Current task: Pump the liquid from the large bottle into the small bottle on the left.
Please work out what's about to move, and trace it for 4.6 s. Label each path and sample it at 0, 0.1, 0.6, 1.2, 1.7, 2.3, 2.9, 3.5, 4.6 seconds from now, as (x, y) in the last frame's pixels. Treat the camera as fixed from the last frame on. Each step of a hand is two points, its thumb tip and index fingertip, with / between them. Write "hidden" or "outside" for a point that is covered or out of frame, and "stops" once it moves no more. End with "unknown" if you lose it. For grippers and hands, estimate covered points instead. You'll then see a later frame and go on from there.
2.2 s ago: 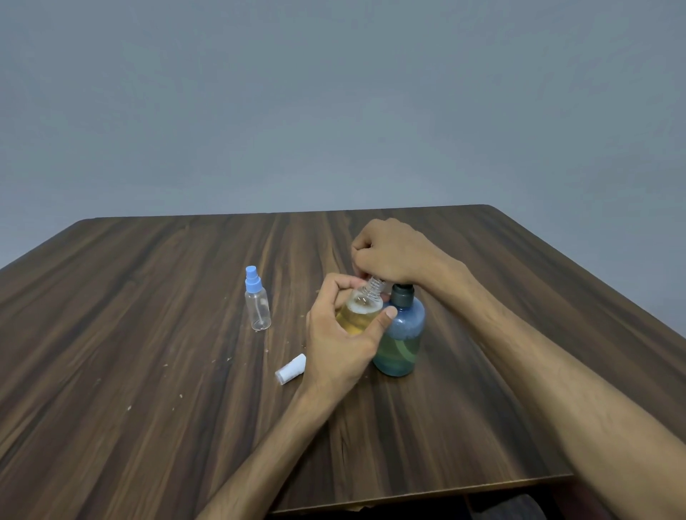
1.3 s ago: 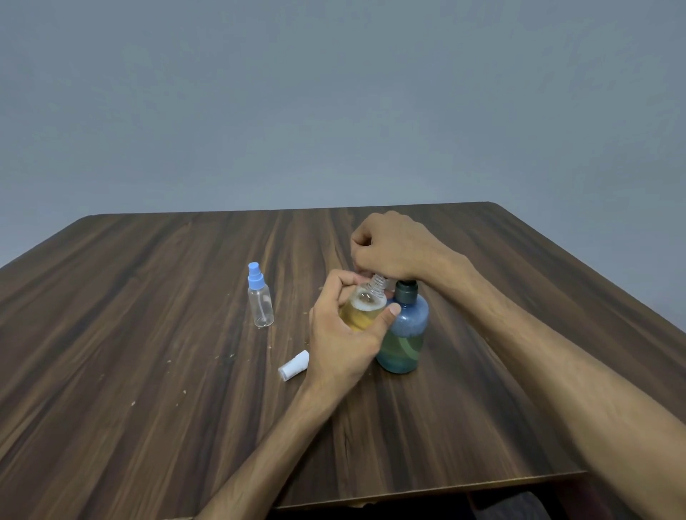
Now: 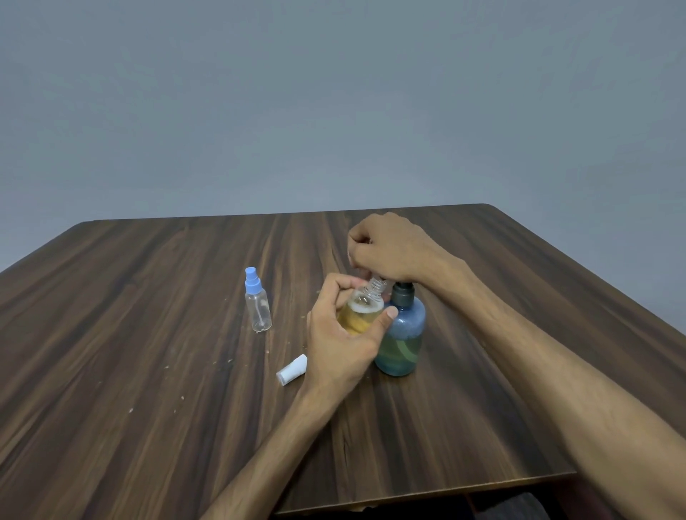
right hand: (359, 249)/(364, 262) (358, 255)/(363, 268) (360, 259)/(354, 279) (360, 259)/(355, 280) (358, 263)/(353, 283) stops

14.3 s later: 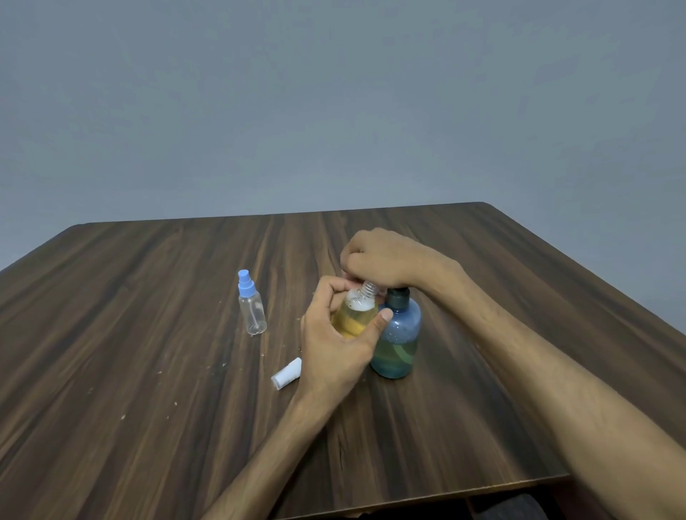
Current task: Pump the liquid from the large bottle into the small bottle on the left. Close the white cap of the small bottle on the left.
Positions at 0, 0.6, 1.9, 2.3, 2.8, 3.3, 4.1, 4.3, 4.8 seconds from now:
small clear bottle of yellow liquid: (354, 313) (356, 313) (317, 307) (231, 316) (231, 334) (262, 342) stops
white spray cap with dip tube: (286, 374) (286, 374) (286, 374) (286, 374) (282, 307) (278, 240) (259, 306) stops
left hand: (386, 307)/(358, 292) (386, 307)/(358, 293) (344, 298)/(335, 308) (242, 311)/(245, 305) (252, 327)/(238, 316) (291, 346)/(267, 333) (287, 344)/(269, 328) stops
right hand: (349, 265)/(358, 284) (351, 264)/(357, 283) (432, 301)/(425, 294) (309, 369)/(284, 351) (285, 315)/(289, 309) (286, 240)/(290, 240) (269, 315)/(264, 308) (265, 317)/(267, 311) (265, 315)/(257, 297)

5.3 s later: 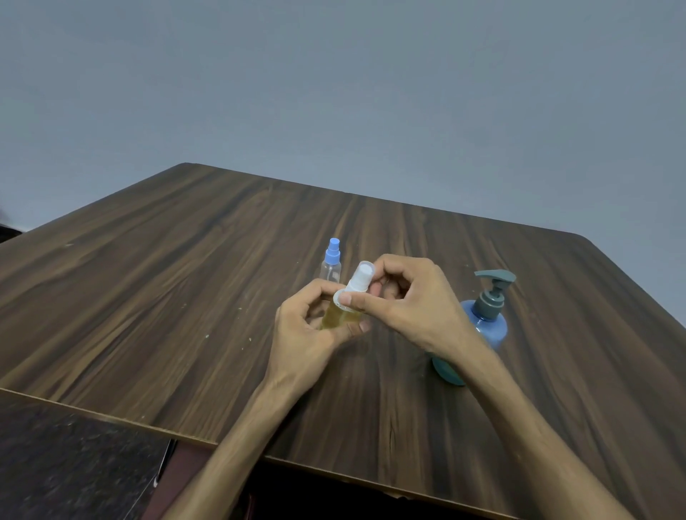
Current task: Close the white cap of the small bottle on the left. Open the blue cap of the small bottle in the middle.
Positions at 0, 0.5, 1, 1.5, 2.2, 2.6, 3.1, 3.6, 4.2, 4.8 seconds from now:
small clear bottle of yellow liquid: (340, 312) (339, 311) (339, 315) (339, 314) (331, 313) (293, 305) (305, 305) (316, 305) stops
white spray cap with dip tube: (359, 281) (359, 281) (363, 284) (362, 285) (357, 284) (298, 270) (307, 273) (313, 272) stops
small clear spray bottle with blue cap: (330, 269) (330, 269) (330, 269) (330, 269) (330, 269) (330, 269) (347, 286) (369, 319) (391, 327) (380, 326)
left hand: (367, 322)/(351, 301) (367, 322)/(353, 301) (369, 324)/(350, 302) (370, 324)/(351, 302) (356, 318)/(345, 302) (313, 303)/(299, 286) (319, 312)/(310, 286) (307, 288)/(300, 269) (386, 308)/(396, 297) (400, 308)/(389, 299)
right hand: (342, 296)/(367, 295) (347, 296)/(362, 281) (338, 291)/(369, 296) (344, 299)/(356, 291) (336, 293)/(353, 302) (333, 277)/(357, 252) (339, 296)/(349, 295) (358, 334)/(365, 326) (392, 342)/(380, 329) (374, 341)/(373, 315)

